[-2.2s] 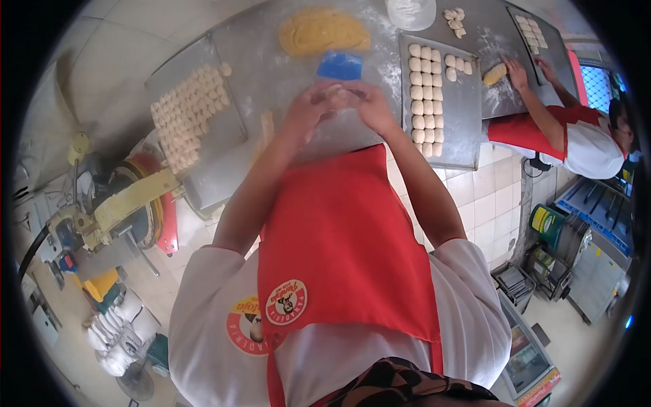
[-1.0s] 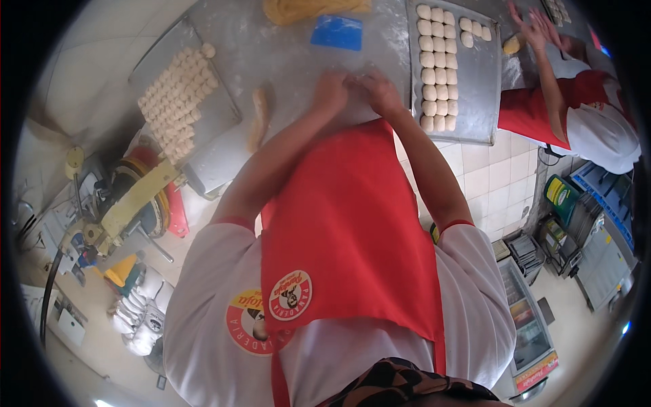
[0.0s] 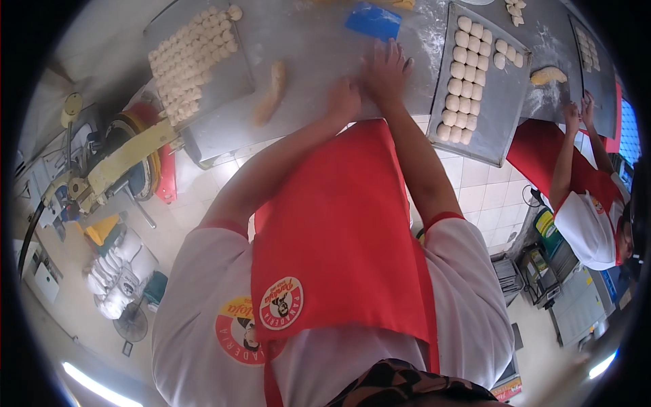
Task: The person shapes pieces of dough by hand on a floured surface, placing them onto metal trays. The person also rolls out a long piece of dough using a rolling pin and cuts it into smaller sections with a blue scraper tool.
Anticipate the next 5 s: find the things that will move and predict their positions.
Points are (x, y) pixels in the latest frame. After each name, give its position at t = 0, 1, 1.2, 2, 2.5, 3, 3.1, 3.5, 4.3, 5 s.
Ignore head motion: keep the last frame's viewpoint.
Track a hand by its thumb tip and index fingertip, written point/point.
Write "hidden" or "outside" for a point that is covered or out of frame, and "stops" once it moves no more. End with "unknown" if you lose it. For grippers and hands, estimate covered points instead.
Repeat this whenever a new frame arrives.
white dough ball: hidden hidden hidden hidden hidden hidden (185, 77) (309, 54) (329, 55) (350, 66)
left hand: (352, 83)/(352, 76) (346, 86)/(345, 84) (344, 89)/(342, 88) (292, 82)/(280, 77) (284, 98)/(279, 89) (184, 80)/(178, 82) (181, 81)/(184, 79) (301, 48)/(302, 46) (317, 52)/(326, 50) (343, 64)/(340, 55)
right hand: (363, 57)/(377, 39) (493, 69)/(501, 75) (483, 67)/(498, 73) (425, 38)/(428, 31) (286, 89)/(289, 81) (348, 57)/(346, 59) (328, 70)/(327, 69) (309, 55)/(315, 47) (367, 51)/(367, 43) (347, 62)/(345, 58)

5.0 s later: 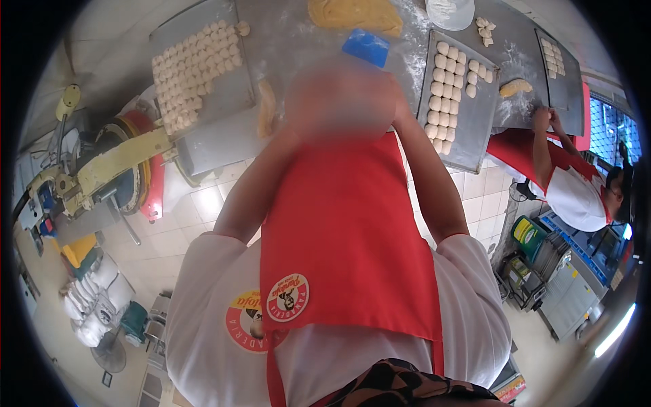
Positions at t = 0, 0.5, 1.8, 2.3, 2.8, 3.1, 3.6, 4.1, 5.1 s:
yellow dough strip: (267, 108) (267, 108) (267, 108) (267, 108) (267, 108) (267, 108) (259, 104) (280, 115) (274, 114)
white dough ball: (349, 87) (358, 94) (360, 105) (363, 104) (420, 104) (464, 105) stops
left hand: (345, 83)/(341, 76) (354, 92)/(352, 83) (352, 109)/(348, 99) (355, 113)/(355, 102) (336, 112)/(338, 105) (338, 112)/(338, 108) (275, 85)/(255, 83) (292, 111)/(285, 103) (209, 98)/(201, 97)
right hand: (350, 82)/(347, 78) (360, 93)/(362, 84) (351, 81)/(353, 74) (370, 111)/(365, 98) (413, 106)/(425, 102) (459, 105)/(470, 109) (467, 104)/(476, 106) (310, 102)/(315, 90) (316, 84)/(315, 82)

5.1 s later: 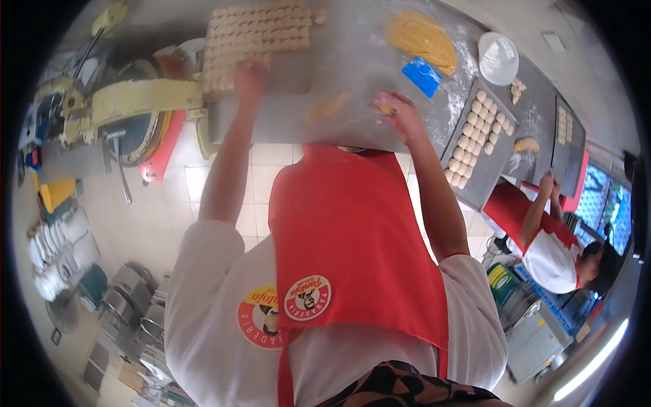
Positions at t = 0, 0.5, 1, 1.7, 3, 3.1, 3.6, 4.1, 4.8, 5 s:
white dough ball: (252, 65) (397, 92) (419, 99) (431, 111) (407, 125) (406, 124) (404, 119) (407, 127) (411, 139) (467, 162)
left hand: (267, 68)/(258, 64) (391, 86)/(390, 86) (416, 97)/(415, 93) (428, 112)/(427, 104) (401, 121)/(401, 113) (399, 123)/(401, 115) (397, 118)/(398, 110) (383, 123)/(382, 112) (384, 125)/(388, 118) (384, 124)/(386, 117)
right hand: (384, 96)/(379, 93) (402, 91)/(401, 92) (421, 103)/(427, 92) (433, 110)/(432, 106) (408, 126)/(408, 120) (410, 126)/(409, 122) (407, 118)/(409, 113) (397, 101)/(407, 90) (405, 143)/(413, 137) (461, 161)/(469, 162)

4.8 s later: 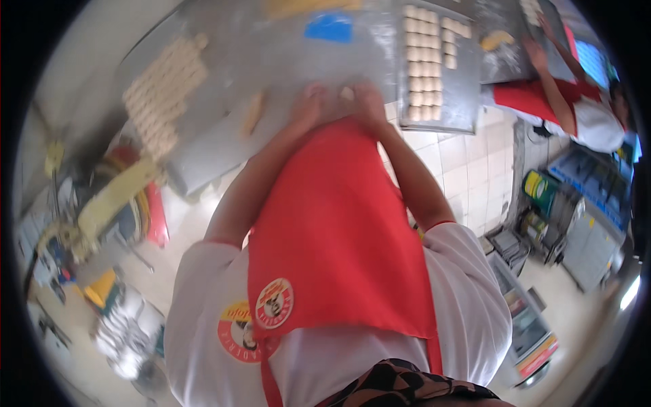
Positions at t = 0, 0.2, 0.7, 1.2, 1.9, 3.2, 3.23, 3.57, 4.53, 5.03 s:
yellow dough strip: (253, 113) (253, 113) (253, 113) (255, 113) (245, 98) (252, 88) stops
white dough ball: (348, 94) (424, 83) (443, 71) (448, 73) stops
white dough ball: hidden hidden hidden hidden hidden (300, 67) (297, 67) (319, 66) (328, 71) (340, 81)
left hand: (317, 94)/(318, 84) (314, 94)/(314, 85) (306, 102)/(300, 92) (264, 110)/(248, 105) (246, 91)/(233, 87) (288, 66)/(297, 63) (288, 65)/(296, 62) (315, 63)/(317, 58) (320, 70)/(320, 64) (337, 81)/(335, 76)
right hand: (345, 100)/(350, 90) (416, 85)/(427, 81) (440, 73)/(450, 72) (323, 77)/(326, 67) (268, 64)/(267, 65) (328, 62)/(325, 54) (328, 62)/(327, 52) (320, 66)/(320, 49) (331, 68)/(329, 60) (345, 85)/(342, 75)

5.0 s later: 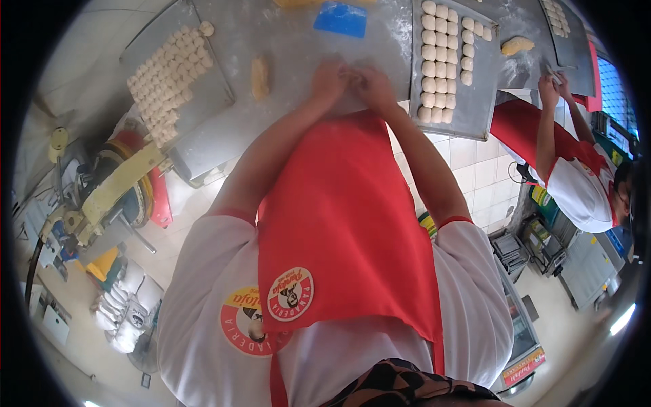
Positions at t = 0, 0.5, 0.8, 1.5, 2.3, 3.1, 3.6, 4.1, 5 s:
yellow dough strip: (259, 77) (259, 77) (259, 77) (259, 77) (259, 77) (304, 78) (276, 78) (269, 77) (269, 77)
white dough ball: (351, 76) (355, 70) (342, 70) (346, 78) (464, 94) stops
white dough ball: hidden hidden hidden hidden hidden hidden hidden (170, 117) (313, 60)
left hand: (348, 75)/(347, 70) (349, 77)/(350, 70) (342, 75)/(338, 67) (331, 87)/(335, 75) (328, 87)/(328, 78) (303, 84)/(297, 69) (281, 82)/(269, 72) (180, 116)/(172, 115) (304, 57)/(315, 55)
right hand: (356, 80)/(354, 70) (356, 73)/(357, 64) (347, 70)/(347, 65) (352, 82)/(353, 69) (460, 91)/(473, 92) (347, 76)/(347, 66) (311, 53)/(308, 53) (311, 68)/(308, 66) (346, 59)/(348, 47)

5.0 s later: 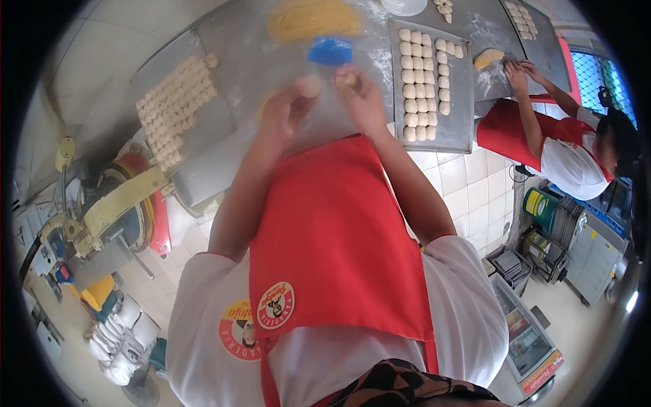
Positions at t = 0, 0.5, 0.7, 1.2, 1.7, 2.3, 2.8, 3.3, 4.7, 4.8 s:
yellow dough strip: (267, 106) (267, 106) (267, 106) (267, 106) (267, 106) (267, 106) (267, 106) (267, 106) (299, 106) (294, 106)
white dough ball: (308, 86) (343, 86) (349, 84) (352, 97) (358, 96) (346, 94) (347, 98) (362, 111) (434, 120) (434, 120)
left hand: (301, 83)/(309, 82) (333, 85)/(333, 80) (339, 84)/(337, 79) (350, 103)/(348, 92) (345, 104)/(349, 100) (344, 107)/(335, 95) (315, 124)/(312, 117) (312, 126)/(311, 122) (299, 112)/(293, 98) (289, 113)/(283, 101)
right hand: (337, 83)/(338, 73) (345, 87)/(343, 77) (346, 83)/(344, 80) (352, 99)/(351, 93) (359, 106)/(354, 97) (342, 94)/(344, 86) (351, 91)/(353, 77) (359, 117)/(368, 106) (299, 101)/(298, 98) (290, 104)/(288, 100)

